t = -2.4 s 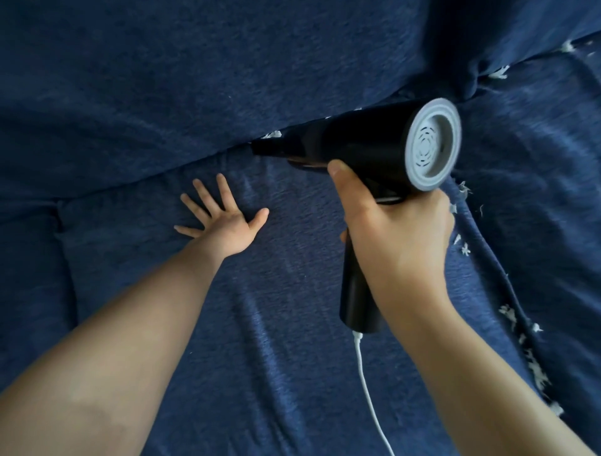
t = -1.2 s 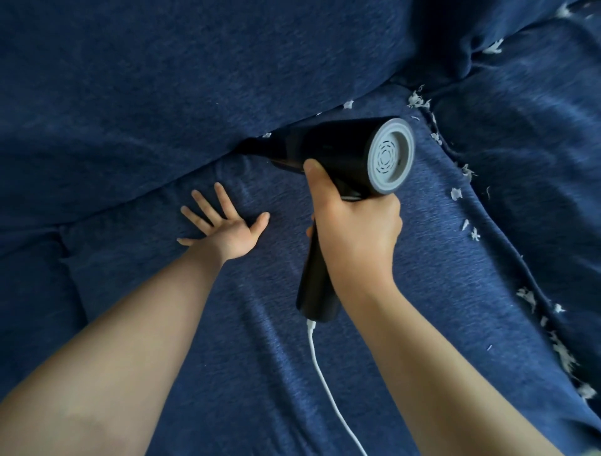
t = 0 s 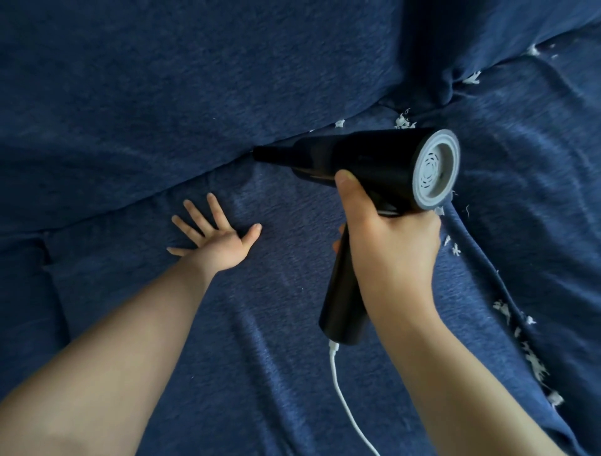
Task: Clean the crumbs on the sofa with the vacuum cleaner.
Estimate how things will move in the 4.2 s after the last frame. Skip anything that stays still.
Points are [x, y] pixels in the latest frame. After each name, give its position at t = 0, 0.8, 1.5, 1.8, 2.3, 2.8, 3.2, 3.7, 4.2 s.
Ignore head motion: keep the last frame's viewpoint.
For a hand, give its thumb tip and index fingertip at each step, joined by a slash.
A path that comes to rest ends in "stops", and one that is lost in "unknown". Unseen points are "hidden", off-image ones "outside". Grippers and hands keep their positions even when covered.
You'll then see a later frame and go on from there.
black handheld vacuum cleaner: [377, 176] [393, 158] [445, 160] [423, 160] [505, 156] [503, 151] [540, 146] [549, 149] outside
left hand: [262, 217]/[207, 193] [263, 219]/[208, 195] [263, 219]/[208, 194] [263, 223]/[211, 196] [305, 192]/[267, 157] [318, 193]/[272, 156] [319, 192]/[273, 155] [316, 193]/[272, 157] [353, 191]/[308, 155]
right hand: [339, 169]/[346, 199] [352, 153]/[361, 188] [403, 162]/[406, 198] [388, 155]/[389, 190] [471, 148]/[457, 185] [469, 141]/[456, 173] [510, 134]/[489, 173] [521, 139]/[499, 176] outside

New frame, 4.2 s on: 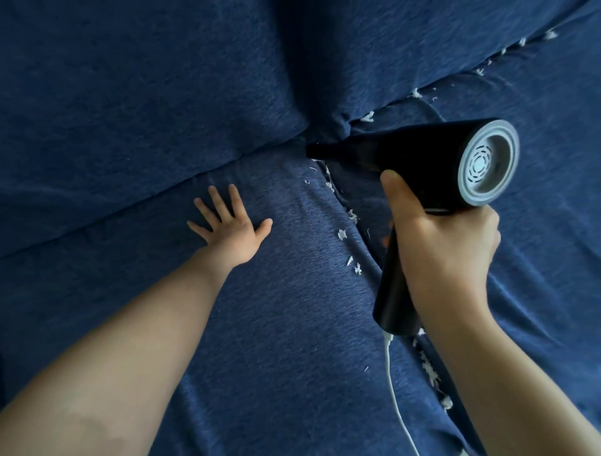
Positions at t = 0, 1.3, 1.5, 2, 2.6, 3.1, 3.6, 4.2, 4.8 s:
black handheld vacuum cleaner: [423, 172] [431, 142] [461, 152] [462, 162] [403, 135] [472, 159] [505, 193] [492, 200] [515, 194]
left hand: [271, 217]/[229, 186] [303, 216]/[259, 178] [302, 215]/[261, 183] [301, 221]/[265, 190] [302, 220]/[265, 190] [301, 220]/[265, 190] [302, 223]/[267, 193] [302, 223]/[267, 192] [322, 228]/[321, 193]
right hand: [393, 163]/[407, 189] [400, 146]/[423, 163] [433, 154]/[443, 185] [431, 167]/[445, 194] [376, 139]/[406, 147] [441, 170]/[459, 197] [475, 199]/[484, 230] [461, 209]/[482, 222] [482, 203]/[489, 223]

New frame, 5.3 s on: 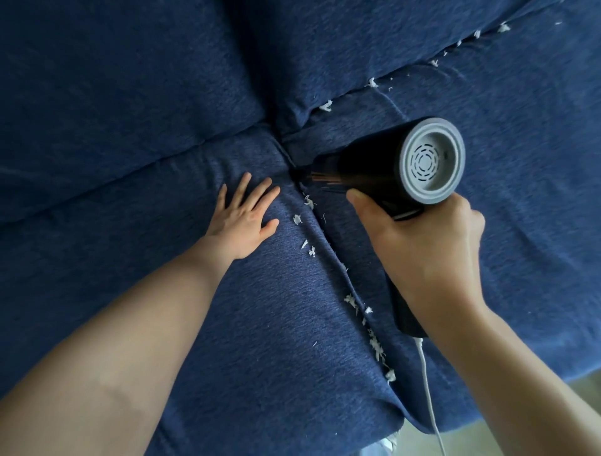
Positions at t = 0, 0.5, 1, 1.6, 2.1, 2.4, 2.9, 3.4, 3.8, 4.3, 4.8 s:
black handheld vacuum cleaner: [387, 176] [399, 192] [415, 211] [429, 217] [453, 225] [491, 244] [487, 253] [453, 240] [467, 267] [446, 263] [453, 271]
left hand: [276, 218]/[274, 184] [290, 225]/[281, 188] [300, 237]/[288, 196] [300, 238]/[287, 198] [296, 235]/[288, 200] [295, 237]/[286, 201] [292, 242]/[282, 206] [294, 247]/[282, 209] [306, 250]/[303, 214] [296, 261]/[296, 222] [296, 261]/[296, 223]
right hand: [358, 185]/[386, 193] [374, 202]/[401, 216] [390, 222]/[412, 237] [401, 231]/[421, 246] [422, 240]/[435, 257] [444, 259]/[457, 257] [457, 271]/[465, 288] [429, 255]/[451, 253] [432, 284]/[461, 288] [422, 282]/[446, 283] [426, 293]/[457, 299]

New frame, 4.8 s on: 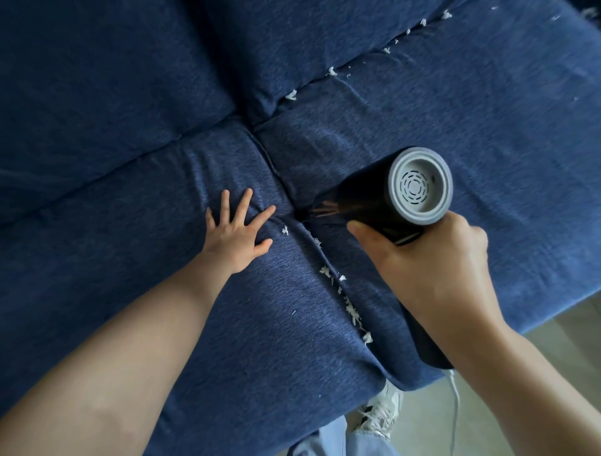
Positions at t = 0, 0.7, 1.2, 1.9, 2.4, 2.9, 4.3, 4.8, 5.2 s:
black handheld vacuum cleaner: [380, 204] [397, 221] [429, 235] [436, 252] [461, 276] [473, 311] [478, 365] [540, 366] [599, 401]
left hand: [272, 238]/[271, 203] [285, 246]/[271, 203] [293, 244]/[278, 206] [297, 257]/[293, 224] [298, 261]/[293, 226] [296, 271]/[291, 235] [293, 277]/[289, 242] [314, 301]/[306, 264] [318, 305]/[316, 273]
right hand: [356, 221]/[390, 231] [366, 240]/[396, 251] [400, 251]/[427, 264] [408, 267]/[435, 274] [428, 292]/[456, 300] [450, 342]/[462, 324] [447, 395]/[469, 390] [508, 387]/[539, 404] [562, 431]/[565, 398]

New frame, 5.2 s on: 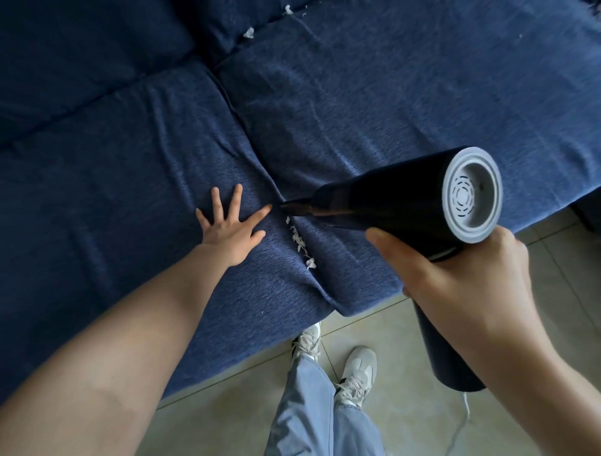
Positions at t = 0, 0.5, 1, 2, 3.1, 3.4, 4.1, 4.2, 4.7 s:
black handheld vacuum cleaner: [418, 212] [378, 236] [412, 260] [403, 169] outside outside outside outside outside
left hand: [266, 231]/[267, 204] [271, 239]/[271, 209] [279, 249]/[270, 213] [276, 243]/[267, 210] [281, 85]/[243, 60] [281, 84]/[243, 61] [320, 57]/[283, 26] [320, 56]/[283, 26] [341, 47]/[311, 11]
right hand: [380, 232]/[404, 226] [358, 257]/[390, 257] [384, 284]/[417, 289] [377, 179]/[399, 198] outside outside outside outside outside

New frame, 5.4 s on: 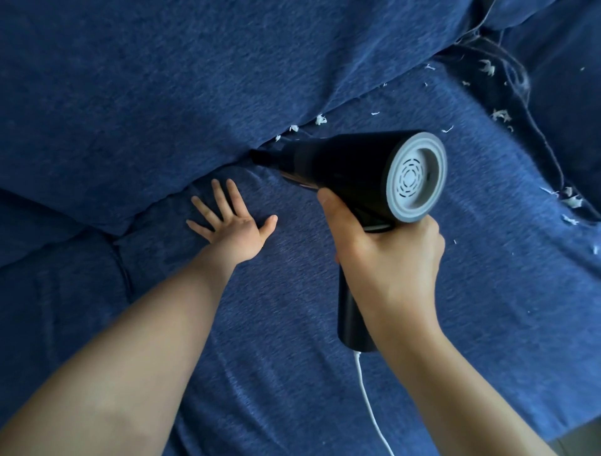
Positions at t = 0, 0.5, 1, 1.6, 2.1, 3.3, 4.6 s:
black handheld vacuum cleaner: [362, 182] [383, 168] [367, 164] [363, 160] [398, 134] [437, 143] [593, 126]
left hand: [278, 214]/[228, 184] [279, 212]/[227, 182] [279, 211]/[228, 183] [277, 212]/[227, 183] [278, 211]/[228, 184] [277, 212]/[225, 183] [336, 184]/[292, 151]
right hand: [328, 186]/[349, 221] [353, 170]/[369, 203] [333, 166]/[361, 209] [327, 160]/[345, 207] [364, 129]/[374, 178] [396, 140]/[403, 181] [551, 114]/[533, 167]

